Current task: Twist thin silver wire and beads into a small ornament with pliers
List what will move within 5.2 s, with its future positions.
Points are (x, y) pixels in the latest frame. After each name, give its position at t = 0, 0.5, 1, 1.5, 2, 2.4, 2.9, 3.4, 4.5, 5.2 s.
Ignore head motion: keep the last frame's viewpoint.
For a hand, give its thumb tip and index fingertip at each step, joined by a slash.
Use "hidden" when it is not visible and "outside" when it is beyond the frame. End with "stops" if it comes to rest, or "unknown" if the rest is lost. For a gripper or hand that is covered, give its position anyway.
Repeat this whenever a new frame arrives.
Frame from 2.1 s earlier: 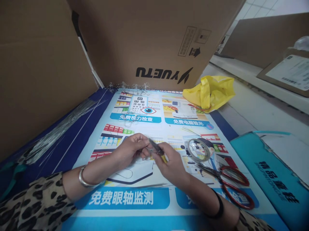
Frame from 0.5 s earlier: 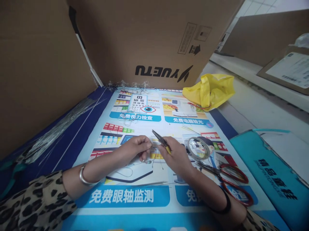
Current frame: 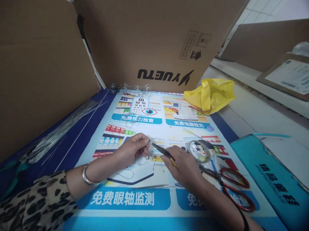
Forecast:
left hand: (150, 139)/(147, 143) (152, 142)/(149, 147) (154, 144)/(150, 147) (154, 145)/(149, 146) (154, 145)/(150, 146) (153, 144)/(150, 149) (153, 146)/(151, 150) (152, 144)/(149, 147) (152, 140)/(151, 147) (151, 139)/(153, 146)

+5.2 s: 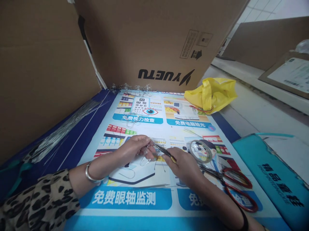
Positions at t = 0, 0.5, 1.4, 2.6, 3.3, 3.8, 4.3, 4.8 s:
yellow-handled needle-nose pliers: (169, 155) (168, 155) (169, 156) (168, 157) (173, 149) (169, 145) (165, 142) (165, 143)
right hand: (165, 155)/(166, 156) (165, 155)/(166, 155) (165, 156)/(166, 157) (164, 157)/(166, 157) (167, 149)/(166, 147) (164, 146)/(163, 148) (160, 145)/(159, 146) (160, 145)/(159, 146)

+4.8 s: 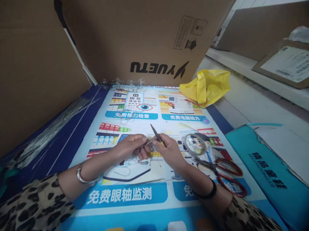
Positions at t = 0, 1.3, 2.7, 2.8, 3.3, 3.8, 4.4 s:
left hand: (148, 137)/(149, 147) (148, 138)/(149, 144) (153, 145)/(149, 147) (153, 144)/(149, 147) (150, 140)/(147, 146) (146, 133)/(145, 140) (147, 135)/(145, 139)
right hand: (154, 141)/(154, 142) (155, 142)/(154, 142) (155, 142)/(154, 142) (154, 142)/(154, 142) (154, 144)/(154, 145) (153, 148)/(151, 144) (155, 147)/(152, 143)

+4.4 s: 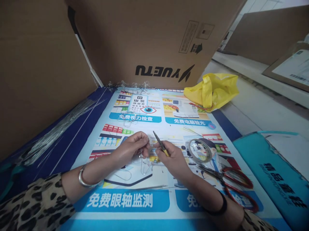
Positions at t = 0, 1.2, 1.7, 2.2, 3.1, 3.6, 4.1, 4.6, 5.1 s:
beaded silver wire ornament: (149, 154) (149, 163) (150, 162) stops
left hand: (150, 138)/(147, 142) (151, 153)/(148, 151) (147, 153)/(147, 149) (149, 150)/(152, 154) (151, 149)/(149, 152) (151, 149)/(150, 153) (152, 148)/(150, 152) (154, 148)/(153, 151) (153, 147)/(153, 151)
right hand: (158, 151)/(154, 147) (153, 149)/(154, 149) (155, 147)/(155, 148) (158, 148)/(159, 150) (158, 149)/(161, 154) stops

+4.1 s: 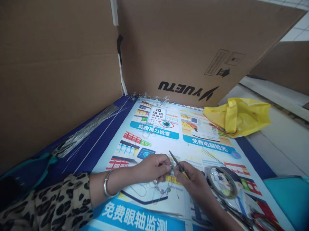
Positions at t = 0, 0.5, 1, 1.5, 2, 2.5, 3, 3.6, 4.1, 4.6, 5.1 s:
yellow-handled needle-nose pliers: (181, 168) (182, 166) (182, 167) (182, 166) (183, 166) (182, 167) (201, 174) (191, 178) (192, 189) (172, 194) (175, 186)
beaded silver wire ornament: (166, 180) (168, 179) (168, 180) (166, 181) (167, 179) (167, 179) (164, 167) (164, 168) (163, 170) stops
left hand: (171, 167)/(168, 170) (175, 167)/(172, 170) (174, 167)/(171, 170) (172, 158)/(172, 167) (173, 158)/(171, 168) (174, 171)/(172, 171) (168, 158)/(165, 159) stops
right hand: (176, 169)/(178, 174) (177, 169)/(177, 174) (177, 168)/(178, 174) (177, 169)/(177, 173) (177, 169)/(178, 174) (177, 169)/(178, 173) (196, 176)/(202, 179) (188, 180)/(192, 181) (190, 192)/(194, 193) (170, 199)/(173, 197) (174, 189)/(175, 185)

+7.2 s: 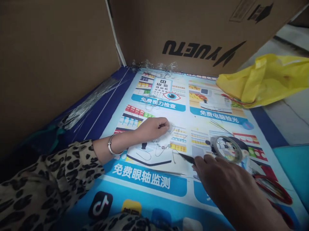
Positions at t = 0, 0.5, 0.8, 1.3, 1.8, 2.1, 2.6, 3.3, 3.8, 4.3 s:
yellow-handled needle-nose pliers: (195, 162) (203, 150) (199, 145) (195, 146) (185, 152) (185, 150) (182, 149) (188, 148) (182, 146) (182, 148)
beaded silver wire ornament: (164, 141) (165, 140) (172, 139) (167, 140) (165, 141) (165, 141) (165, 141) (166, 142) (168, 141) (167, 139)
left hand: (166, 128)/(167, 132) (167, 129)/(168, 130) (174, 126)/(177, 129) (177, 131)/(175, 140) (170, 122)/(172, 129) (171, 124)/(172, 130) (171, 125)/(172, 128) (171, 131)/(173, 136) (169, 131)/(168, 135) (170, 130)/(168, 135)
right hand: (207, 169)/(201, 170) (206, 155)/(209, 157) (203, 151)/(203, 147) (197, 150)/(195, 146) (180, 153)/(189, 164) (181, 150)/(184, 162) (179, 149)/(179, 161) (183, 148)/(190, 161) (179, 145)/(181, 158) (177, 146)/(178, 154)

